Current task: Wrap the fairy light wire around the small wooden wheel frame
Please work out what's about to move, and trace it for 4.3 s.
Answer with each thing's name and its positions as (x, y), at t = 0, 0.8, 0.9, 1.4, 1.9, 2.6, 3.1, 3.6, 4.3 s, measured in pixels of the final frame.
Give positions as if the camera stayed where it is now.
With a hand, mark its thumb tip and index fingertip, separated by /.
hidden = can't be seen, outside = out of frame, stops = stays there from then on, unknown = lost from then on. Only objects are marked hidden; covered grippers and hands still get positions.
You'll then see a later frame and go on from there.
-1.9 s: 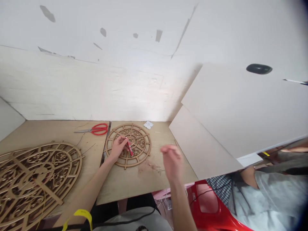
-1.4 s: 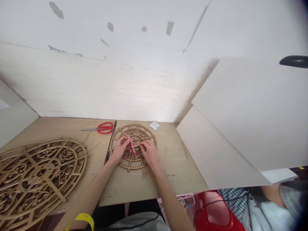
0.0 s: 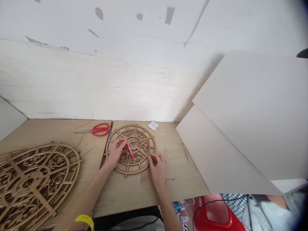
right hand: (150, 156)/(150, 157) (154, 156)/(153, 159) (155, 156)/(154, 159) (155, 157)/(154, 156) (154, 157)/(153, 156) (156, 157)/(155, 156) (155, 157)/(154, 157) (135, 152)/(135, 151) (134, 153)/(135, 150)

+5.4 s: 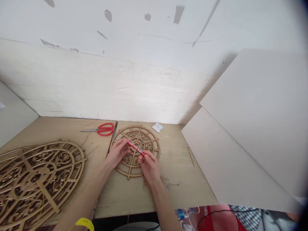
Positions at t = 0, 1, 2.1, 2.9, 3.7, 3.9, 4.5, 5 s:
left hand: (129, 140)/(128, 141) (131, 143)/(130, 142) (129, 142)/(128, 140) (130, 142)/(130, 142) (131, 144)/(130, 145) (131, 143)/(130, 145) (130, 143)/(131, 141) (133, 145)/(131, 146)
right hand: (145, 155)/(144, 152) (147, 157)/(146, 154) (145, 159)/(143, 156) (145, 159)/(143, 156) (141, 161)/(139, 157) (144, 159)/(143, 155) (147, 158)/(147, 154) (148, 157)/(148, 153)

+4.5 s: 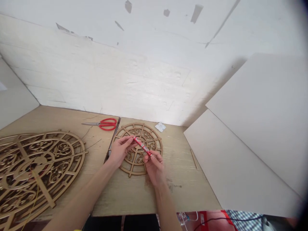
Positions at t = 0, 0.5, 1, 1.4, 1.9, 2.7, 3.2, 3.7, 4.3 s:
right hand: (151, 155)/(151, 152) (153, 154)/(152, 151) (151, 156)/(151, 152) (158, 153)/(157, 151) (157, 155)/(157, 152) (157, 154)/(157, 151) stops

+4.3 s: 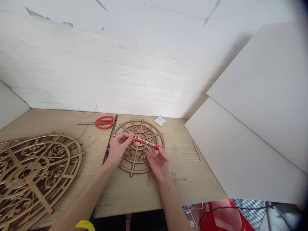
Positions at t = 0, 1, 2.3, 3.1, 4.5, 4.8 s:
right hand: (158, 147)/(159, 146) (160, 147)/(161, 147) (160, 147)/(160, 144) (157, 144)/(151, 142) stops

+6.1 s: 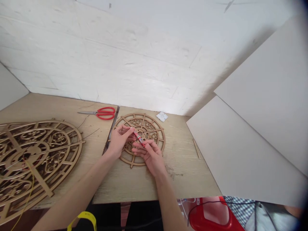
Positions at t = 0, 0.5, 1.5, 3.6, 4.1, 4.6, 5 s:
red and white glue tube: (140, 139) (138, 134) (138, 138) (136, 138) stops

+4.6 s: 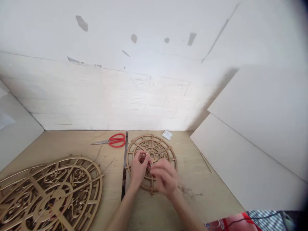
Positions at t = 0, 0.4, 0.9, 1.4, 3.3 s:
red and white glue tube: (149, 164) (151, 164) (147, 160) (145, 160) (143, 157)
left hand: (151, 154)/(147, 155) (150, 153)/(147, 154) (144, 149)/(140, 149) (143, 149)/(139, 148) (139, 148)/(138, 149)
right hand: (153, 169)/(148, 172) (170, 150)/(165, 152) (161, 148)/(157, 147) (163, 156)/(156, 149) unknown

